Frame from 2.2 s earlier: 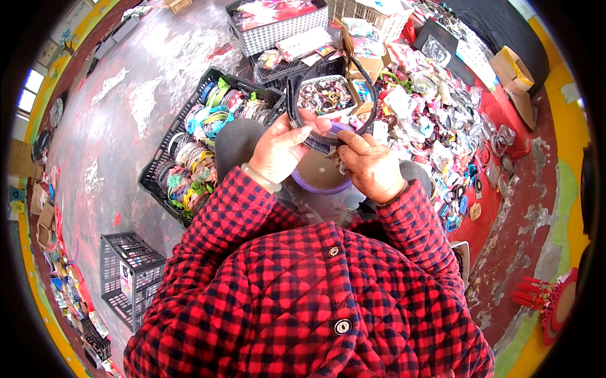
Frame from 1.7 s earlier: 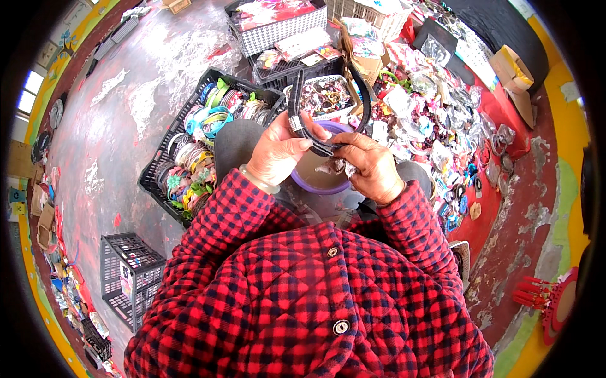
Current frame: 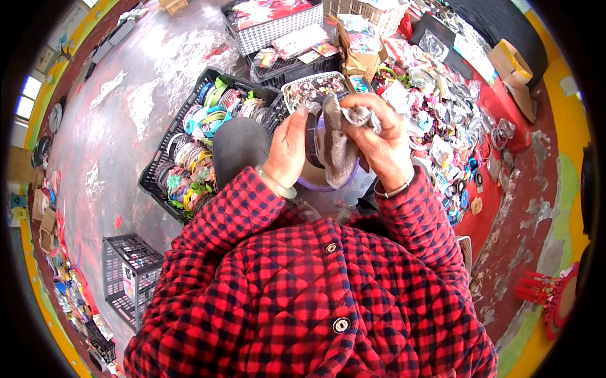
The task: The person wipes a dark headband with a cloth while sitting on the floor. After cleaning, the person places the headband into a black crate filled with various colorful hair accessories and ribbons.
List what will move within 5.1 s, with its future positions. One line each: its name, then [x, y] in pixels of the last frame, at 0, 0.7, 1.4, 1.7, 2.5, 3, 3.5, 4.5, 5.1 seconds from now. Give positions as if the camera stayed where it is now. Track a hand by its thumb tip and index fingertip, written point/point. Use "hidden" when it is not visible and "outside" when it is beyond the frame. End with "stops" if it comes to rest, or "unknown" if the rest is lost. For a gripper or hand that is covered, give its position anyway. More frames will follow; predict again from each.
bunch of dark plaid headbands: [312, 140] [310, 140] [312, 135] [308, 141] [308, 138] [314, 129] [304, 134] [298, 126] [305, 132]
grey wiping cloth: [341, 137] [342, 151] [323, 166] [341, 143] [347, 158] [322, 159] [340, 167] [336, 159] [342, 130]
left hand: [301, 109]/[322, 116] [299, 109]/[317, 126] [299, 116]/[313, 137] [298, 113]/[315, 130] [297, 103]/[312, 124] [304, 115]/[318, 124] [290, 108]/[304, 108] [282, 108]/[300, 115] [292, 111]/[312, 129]
right hand: [343, 135]/[338, 117] [336, 135]/[334, 124] [321, 174]/[309, 164] [343, 120]/[342, 103] [341, 147]/[336, 133] [317, 162]/[314, 151] [332, 166]/[326, 160] [331, 159]/[323, 151] [358, 129]/[355, 97]

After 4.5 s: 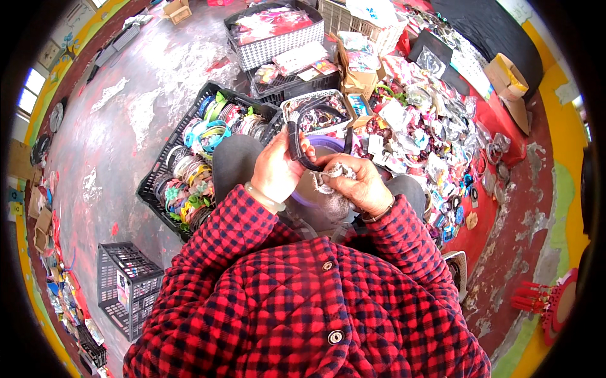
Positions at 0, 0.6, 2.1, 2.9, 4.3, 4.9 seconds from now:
bunch of dark plaid headbands: [297, 146] [303, 152] [316, 182] [318, 189] [332, 154] [314, 132]
grey wiping cloth: [333, 180] [340, 152] [319, 168] [315, 170] [343, 191] [325, 191]
left hand: [282, 128]/[299, 135] [291, 132]/[311, 150] [313, 148]/[323, 145] [309, 148]/[322, 149] [316, 188]/[325, 172] [321, 156]/[330, 142]
right hand: [328, 179]/[321, 172] [355, 151]/[353, 119] [321, 169]/[317, 161] [319, 175]/[316, 166] [355, 188]/[338, 163] [326, 183]/[320, 155]

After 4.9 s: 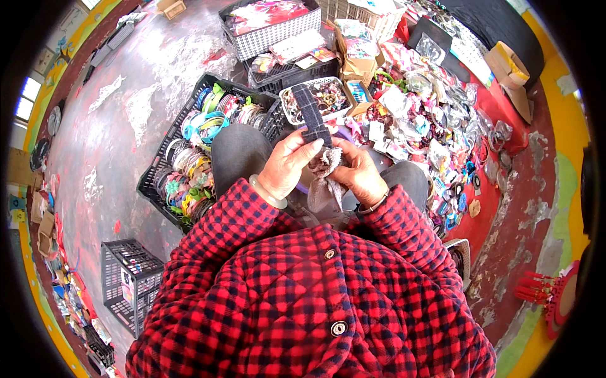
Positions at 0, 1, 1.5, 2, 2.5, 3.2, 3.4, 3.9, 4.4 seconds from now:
bunch of dark plaid headbands: [312, 118] [272, 132] [278, 134] [276, 136] [277, 137] [280, 139] [280, 139] [319, 134] [311, 160]
grey wiping cloth: [325, 178] [316, 149] [334, 165] [328, 155] [349, 169] [331, 161] [334, 159] [380, 154] [337, 133]
left hand: [320, 142]/[328, 128] [320, 154]/[324, 146] [325, 158]/[324, 152] [321, 159]/[321, 153] [321, 158]/[316, 149] [315, 164]/[314, 155] [318, 163]/[316, 156] [317, 135]/[326, 141] [307, 131]/[322, 139]
right hand: [326, 170]/[319, 142] [324, 158]/[327, 132] [336, 144]/[340, 129] [327, 154]/[334, 136] [345, 145]/[342, 130] [324, 154]/[333, 143] [329, 152]/[335, 141] [383, 128]/[379, 120] [339, 131]/[342, 115]

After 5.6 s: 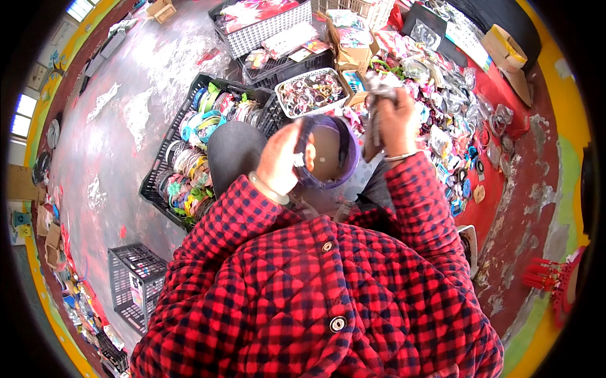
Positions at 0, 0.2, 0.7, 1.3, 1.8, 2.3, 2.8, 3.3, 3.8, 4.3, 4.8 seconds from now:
bunch of dark plaid headbands: [303, 149] [281, 144] [288, 118] [259, 129] [291, 125] [298, 147] [293, 131] [283, 119] [288, 130] stops
grey wiping cloth: [377, 113] [398, 122] [282, 166] [338, 151] [335, 131] [297, 127] [300, 159] [297, 125] [325, 187] [298, 145] [325, 139]
left hand: [293, 121]/[307, 137] [263, 110]/[273, 121] [279, 116]/[294, 118] [223, 98]/[242, 104] [268, 104]/[294, 105] [288, 113]/[309, 113] [282, 114]/[300, 117] [280, 109]/[305, 107] [267, 108]/[286, 110] [280, 110]/[299, 114] [274, 106]/[291, 106]
right hand: [384, 100]/[386, 94] [404, 100]/[404, 91] [303, 157]/[293, 148] [352, 146]/[344, 142] [343, 110]/[340, 98] [310, 143]/[307, 138] [302, 165]/[304, 163] [314, 137]/[306, 128] [311, 168]/[303, 169] [308, 154]/[307, 149] [331, 128]/[324, 118]

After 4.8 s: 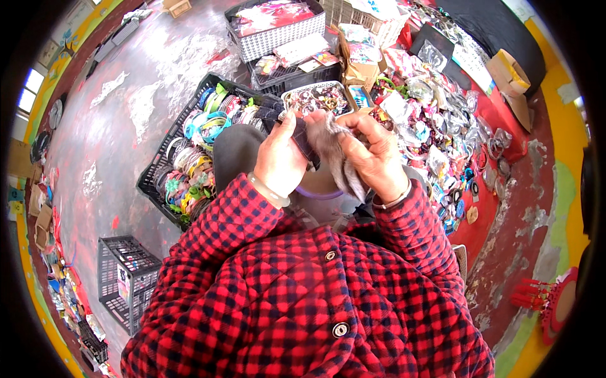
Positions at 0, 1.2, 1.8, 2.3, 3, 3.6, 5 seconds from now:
bunch of dark plaid headbands: [298, 134] [277, 106] [286, 97] [280, 108] [277, 115] [276, 110] [281, 114]
grey wiping cloth: [333, 149] [357, 165] [325, 111] [324, 131] [316, 132] [330, 161] [325, 169]
left hand: [287, 113]/[303, 114] [284, 102]/[296, 99] [310, 114]/[318, 98] [314, 123]/[320, 115] [309, 127]/[317, 118] [313, 124]/[318, 117] [319, 134]/[321, 128]
right hand: [341, 139]/[335, 129] [355, 139]/[345, 137] [342, 126]/[341, 114] [329, 159]/[323, 149] [320, 151]/[318, 143] [332, 134]/[327, 126] [324, 149]/[329, 140]

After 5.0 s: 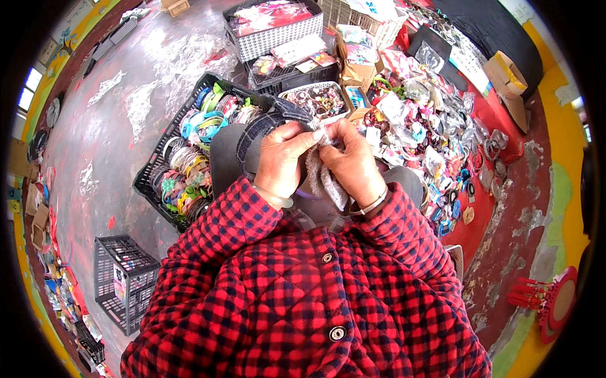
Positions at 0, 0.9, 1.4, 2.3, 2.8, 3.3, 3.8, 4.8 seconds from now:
bunch of dark plaid headbands: [279, 113] [284, 108] [295, 129] [300, 140] [313, 164] [309, 144] [309, 139] [343, 156]
grey wiping cloth: [322, 168] [320, 159] [311, 206] [351, 160] [328, 165] [320, 189] [319, 186] [376, 184]
left hand: [317, 134]/[319, 127] [307, 124]/[315, 117] [278, 99]/[303, 101] [290, 117]/[302, 126] [306, 127]/[319, 128] [301, 124]/[314, 133] [297, 125]/[308, 136] [343, 159]/[341, 145]
right hand: [322, 149]/[326, 140] [322, 146]/[324, 137] [301, 193]/[298, 186] [347, 134]/[348, 132] [319, 144]/[321, 141] [316, 178]/[315, 172] [307, 164]/[309, 161] [358, 161]/[359, 163]

